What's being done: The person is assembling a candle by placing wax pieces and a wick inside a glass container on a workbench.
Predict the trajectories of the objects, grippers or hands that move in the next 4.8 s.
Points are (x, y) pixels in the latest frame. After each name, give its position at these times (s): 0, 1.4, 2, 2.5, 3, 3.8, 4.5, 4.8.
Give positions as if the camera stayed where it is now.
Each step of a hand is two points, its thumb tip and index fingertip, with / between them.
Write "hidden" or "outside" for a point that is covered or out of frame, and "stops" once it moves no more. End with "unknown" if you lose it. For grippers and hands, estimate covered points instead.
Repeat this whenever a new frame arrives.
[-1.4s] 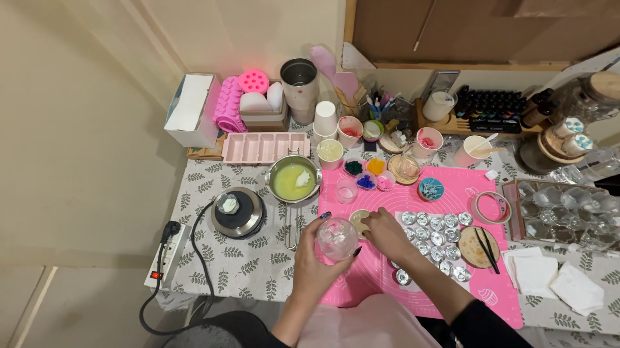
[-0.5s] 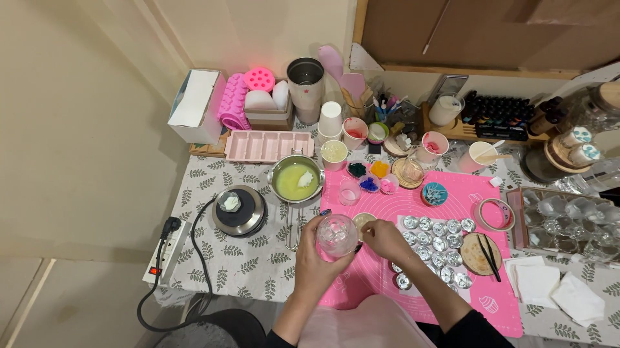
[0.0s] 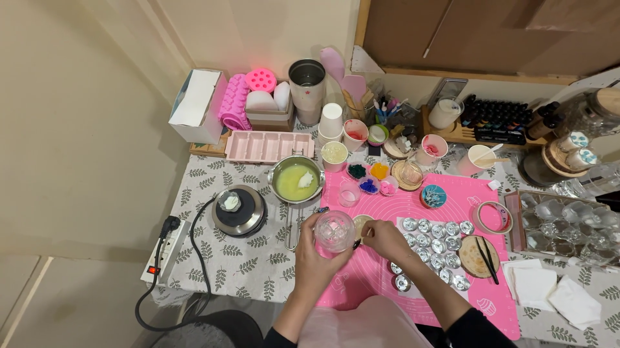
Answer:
right hand: (365, 241)/(365, 235) (369, 243)/(365, 224) (372, 234)/(370, 227) (361, 234)/(366, 228) (361, 233)/(368, 230) (359, 232)/(367, 225) (367, 233)/(377, 228) (381, 232)/(377, 230)

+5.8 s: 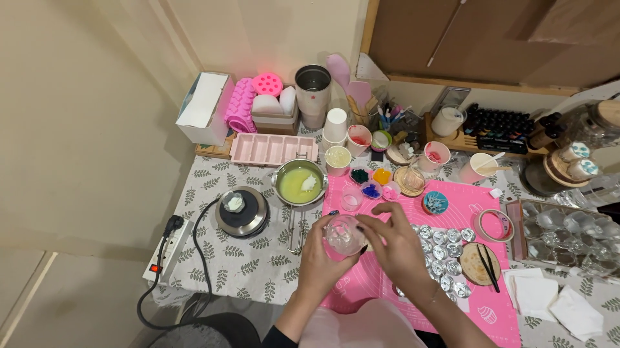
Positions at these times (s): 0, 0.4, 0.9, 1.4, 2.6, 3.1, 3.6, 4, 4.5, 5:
paper cup of clear wax pieces: (366, 233) (366, 233) (366, 233) (366, 233) hidden (366, 230) (365, 235) (365, 238) (379, 238) (379, 238)
left hand: (357, 253)/(330, 216) (356, 254)/(330, 218) (355, 256)/(330, 220) (355, 254)/(328, 219) (365, 258)/(338, 221) (363, 260)/(338, 223) (358, 261)/(332, 224) (356, 259)/(330, 223) (357, 259)/(333, 223) (363, 262)/(340, 224)
right hand: (364, 230)/(360, 217) (386, 227)/(385, 217) (362, 232)/(365, 226) (364, 237)/(360, 227) (377, 242)/(369, 226) (364, 240)/(362, 234) (366, 239)/(367, 235) (367, 242)/(366, 238) (383, 228)/(388, 218) (356, 232)/(355, 232)

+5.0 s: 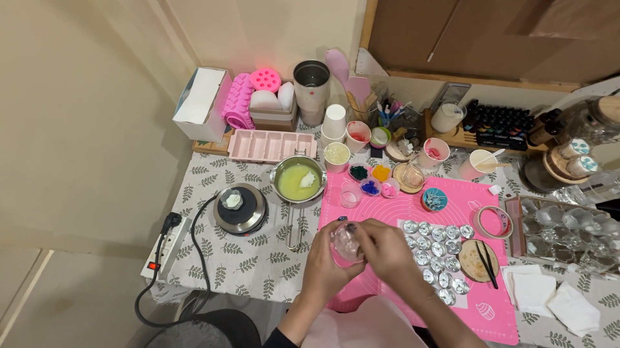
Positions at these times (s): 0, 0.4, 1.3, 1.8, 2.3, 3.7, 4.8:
clear glass candle container: (347, 243) (346, 243) (351, 242) (354, 242) (355, 240) (358, 238) (358, 235)
left hand: (365, 261)/(341, 222) (365, 263)/(342, 222) (367, 263)/(345, 222) (369, 261)/(346, 221) (370, 258)/(345, 220) (373, 258)/(348, 217) (373, 251)/(347, 215)
right hand: (358, 230)/(356, 231) (351, 245)/(348, 240) (364, 251)/(360, 240) (362, 244)/(368, 237) (369, 248)/(356, 236) (361, 250)/(357, 229) (396, 234)/(389, 214)

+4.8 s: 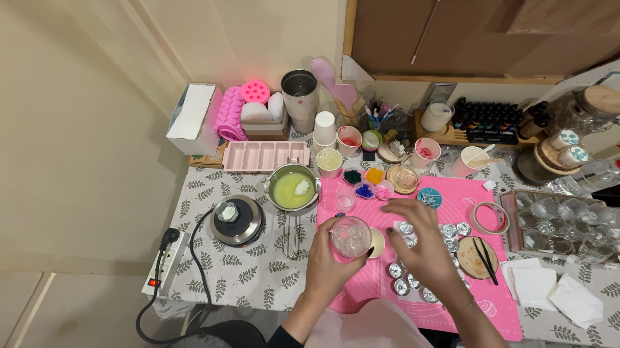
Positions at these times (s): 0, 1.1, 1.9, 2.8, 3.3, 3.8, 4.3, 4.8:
clear glass candle container: (350, 238) (335, 233) (317, 188) (304, 184) (325, 203) (352, 230) (355, 230) (357, 233)
left hand: (366, 254)/(338, 219) (354, 249)/(328, 217) (306, 190)/(315, 156) (289, 195)/(305, 145) (338, 235)/(319, 178) (367, 258)/(344, 200) (369, 257)/(345, 201) (373, 259)/(352, 204)
right hand: (387, 235)/(379, 215) (366, 242)/(377, 240) (364, 247)/(370, 240) (367, 246)/(369, 244) (397, 199)/(400, 183) (355, 228)/(351, 211) (377, 240)/(366, 222) (379, 235)/(360, 215)

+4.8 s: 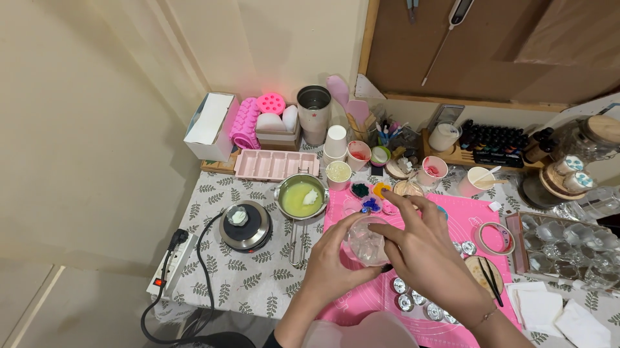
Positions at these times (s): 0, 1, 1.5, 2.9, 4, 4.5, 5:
clear glass candle container: (367, 242) (365, 237) (364, 242) (361, 222) (337, 185) (336, 193) (335, 195)
left hand: (382, 267)/(363, 213) (378, 264)/(357, 211) (374, 271)/(366, 214) (374, 244)/(352, 198) (331, 192)/(343, 149) (330, 198)/(342, 156) (329, 204)/(342, 163)
right hand: (389, 244)/(371, 224) (404, 247)/(379, 231) (397, 241)/(362, 224) (376, 259)/(369, 217) (368, 259)/(368, 254) (372, 254)/(372, 255) (363, 254)/(363, 253)

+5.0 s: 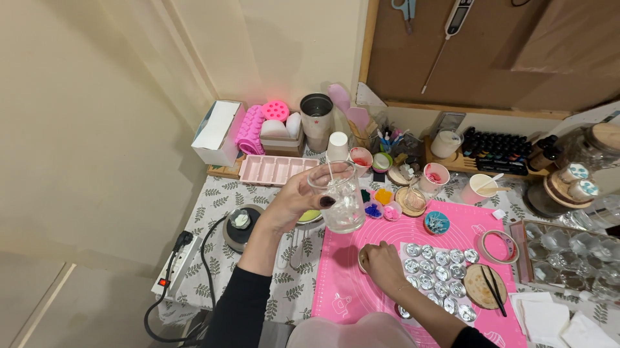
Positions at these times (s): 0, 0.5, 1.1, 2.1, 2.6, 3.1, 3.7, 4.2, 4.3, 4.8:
clear glass candle container: (337, 197) (337, 198) (341, 209) (362, 223) (360, 224) (350, 202) (351, 193) (351, 204) stops
paper cup of clear wax pieces: (368, 259) (366, 258) (371, 261) (371, 261) (371, 261) (371, 261) (371, 261) (371, 261) (371, 261) (376, 274)
left hand: (330, 206)/(345, 167) (323, 210)/(342, 166) (325, 220)/(351, 178) (354, 243)/(372, 191) (353, 245)/(372, 195) (358, 214)/(345, 180) (366, 223)/(344, 171) (366, 232)/(346, 184) (365, 235)/(346, 186) (361, 236)/(342, 188)
right hand: (367, 259)/(367, 259) (366, 262)/(363, 260) (404, 203)/(396, 194) (376, 202)/(366, 216) (421, 184)/(403, 187) (376, 269)/(373, 264) (371, 263)/(367, 259) (373, 264)/(371, 263) (373, 265)/(370, 262) (379, 271)/(381, 261)

